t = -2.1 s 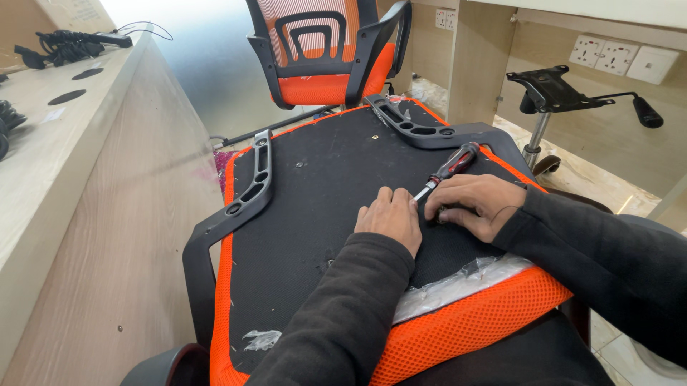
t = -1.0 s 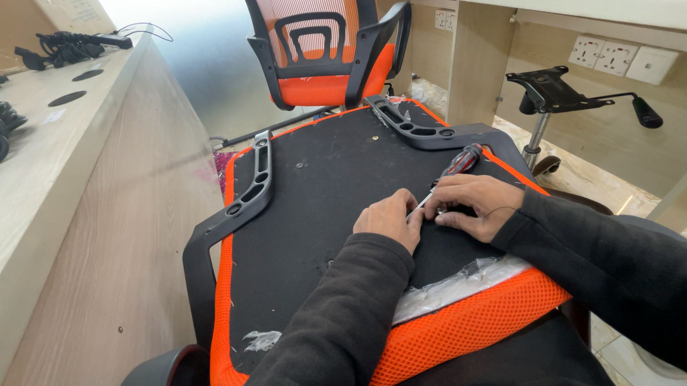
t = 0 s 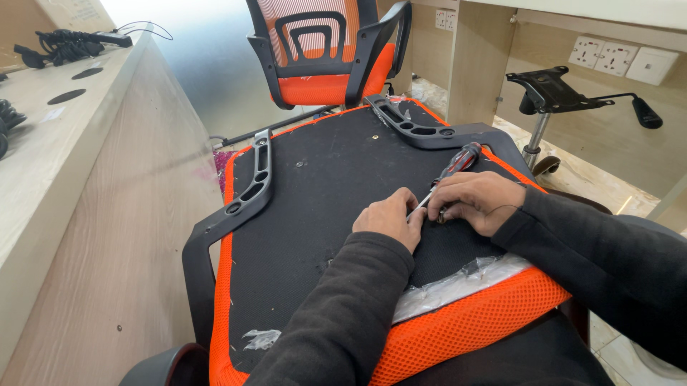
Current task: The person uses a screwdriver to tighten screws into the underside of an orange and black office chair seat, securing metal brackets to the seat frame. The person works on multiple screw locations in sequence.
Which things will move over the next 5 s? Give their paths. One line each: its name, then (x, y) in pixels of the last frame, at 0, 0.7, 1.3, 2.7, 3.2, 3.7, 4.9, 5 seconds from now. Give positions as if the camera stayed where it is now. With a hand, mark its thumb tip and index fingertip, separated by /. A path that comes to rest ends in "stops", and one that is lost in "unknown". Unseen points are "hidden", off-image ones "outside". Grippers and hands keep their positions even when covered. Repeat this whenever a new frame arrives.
metal bolt with washer: hidden hidden hidden hidden hidden hidden (417, 184) (437, 187)
left hand: (423, 212)/(410, 210) (421, 212)/(411, 208) (423, 211)/(411, 210) (423, 212)/(411, 209) (424, 204)/(413, 209) (383, 168)/(384, 178) (394, 146)/(413, 146) (417, 170)/(413, 168)
right hand: (449, 217)/(433, 215) (445, 228)/(430, 215) (438, 217)/(435, 206) (442, 216)/(434, 208) (443, 221)/(431, 216) (438, 196)/(425, 194) (433, 182)/(424, 176) (443, 177)/(433, 178)

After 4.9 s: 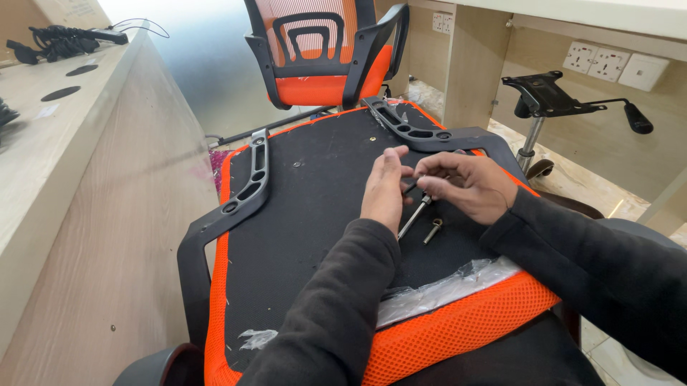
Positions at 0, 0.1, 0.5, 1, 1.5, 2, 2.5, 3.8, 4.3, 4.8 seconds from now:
red and black screwdriver: (428, 197) (428, 197) (428, 197) (428, 197) (428, 197) (428, 197) (428, 197) (428, 197) (427, 178) (411, 173)
metal bolt with washer: (412, 186) (431, 189) (437, 212) (435, 208) (437, 210) (437, 213) (438, 211) (434, 214) (435, 219) (435, 223)
left hand: (389, 148)/(408, 148) (412, 172)/(408, 170) (443, 238)/(433, 226) (426, 216)/(417, 208) (402, 195)/(400, 195) (392, 193)/(402, 195) (397, 197)/(406, 198) (424, 221)/(411, 211) (418, 211)/(408, 220) (402, 193)/(398, 211)
right hand: (428, 184)/(419, 178) (437, 179)/(427, 180) (447, 206)/(440, 197) (440, 220)/(432, 207) (435, 226)/(441, 211) (433, 230)/(441, 218) (434, 230)/(430, 214) (437, 218)/(429, 211) stops

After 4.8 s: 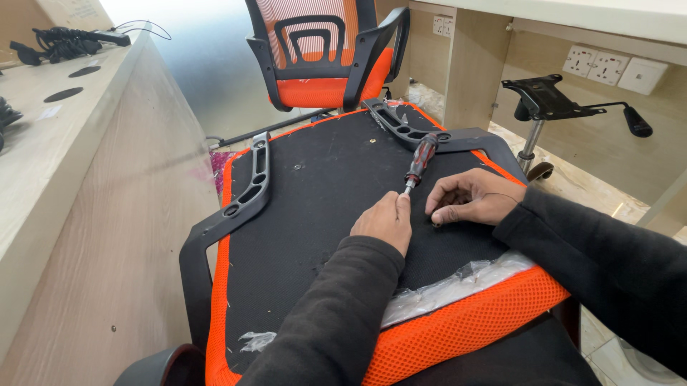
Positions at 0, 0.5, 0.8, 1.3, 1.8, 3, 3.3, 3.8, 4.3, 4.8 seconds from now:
red and black screwdriver: (414, 174) (456, 135) (480, 114) (464, 117) (449, 120) (443, 127) (439, 128) (441, 127) (434, 129) (430, 132)
left hand: (404, 194)/(400, 213) (448, 194)/(437, 188) (451, 215)/(428, 199) (454, 221)/(431, 210) (455, 222)/(434, 212) (443, 207)/(442, 194) (442, 206)/(443, 201) (444, 209)/(441, 199) (448, 214)/(431, 197) (443, 210)/(433, 201)
right hand: (438, 220)/(429, 212) (447, 170)/(435, 166) (461, 142)/(454, 147) (454, 160)/(449, 153) (442, 170)/(435, 155) (440, 177)/(435, 175) (440, 174)/(428, 173) (439, 170)/(429, 175) (434, 180)/(431, 179) (436, 178)/(432, 174)

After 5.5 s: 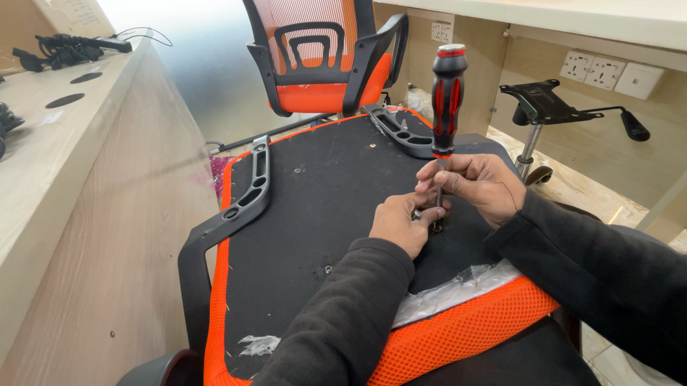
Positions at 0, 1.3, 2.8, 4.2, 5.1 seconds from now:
left hand: (445, 210)/(449, 201) (443, 217)/(435, 204) (441, 213)/(441, 203) (444, 212)/(447, 205) (442, 218)/(438, 211)

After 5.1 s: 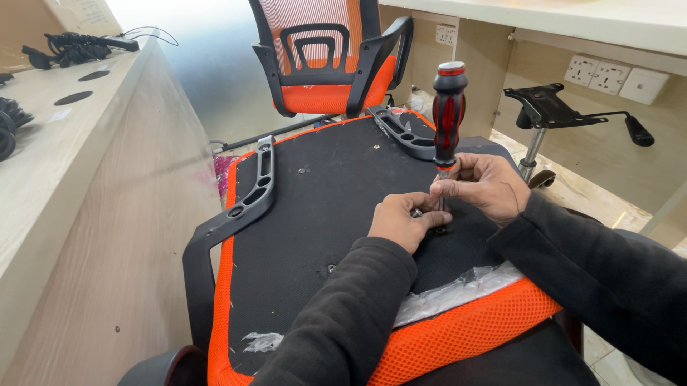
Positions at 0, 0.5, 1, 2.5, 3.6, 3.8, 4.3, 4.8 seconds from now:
left hand: (445, 220)/(441, 213) (445, 215)/(447, 206) (446, 219)/(444, 210) (442, 221)/(446, 213) (442, 217)/(448, 209) (448, 224)/(441, 211) (445, 220)/(444, 212) (438, 203)/(441, 206)

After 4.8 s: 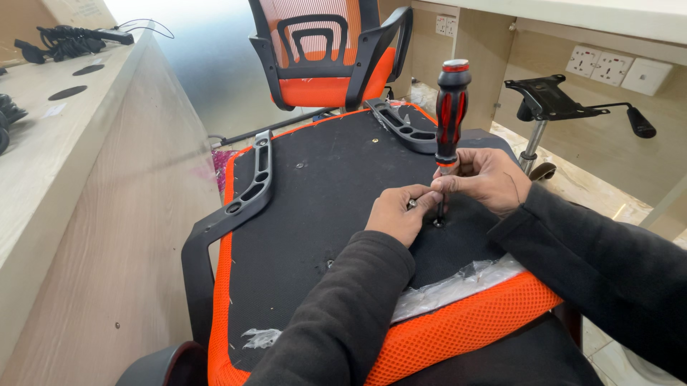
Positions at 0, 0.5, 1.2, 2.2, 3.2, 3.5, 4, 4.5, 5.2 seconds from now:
red and black screwdriver: (448, 140) (455, 139) (448, 141) (408, 103) (292, 88) (293, 94) (284, 94) (279, 96) (272, 98)
left hand: (437, 195)/(441, 198) (439, 205)/(439, 194) (444, 209)/(445, 207) (415, 189)/(404, 187) (273, 133)/(280, 136) (268, 132)/(277, 139) (288, 139)/(286, 141) (300, 143)/(293, 143) (301, 144)/(293, 147)
right hand: (443, 183)/(440, 178) (442, 179)/(438, 173) (451, 160)/(433, 155) (405, 118)/(396, 116) (288, 102)/(286, 93) (289, 108)/(287, 100) (279, 104)/(280, 107) (275, 95)/(274, 108) (279, 99)/(276, 107)

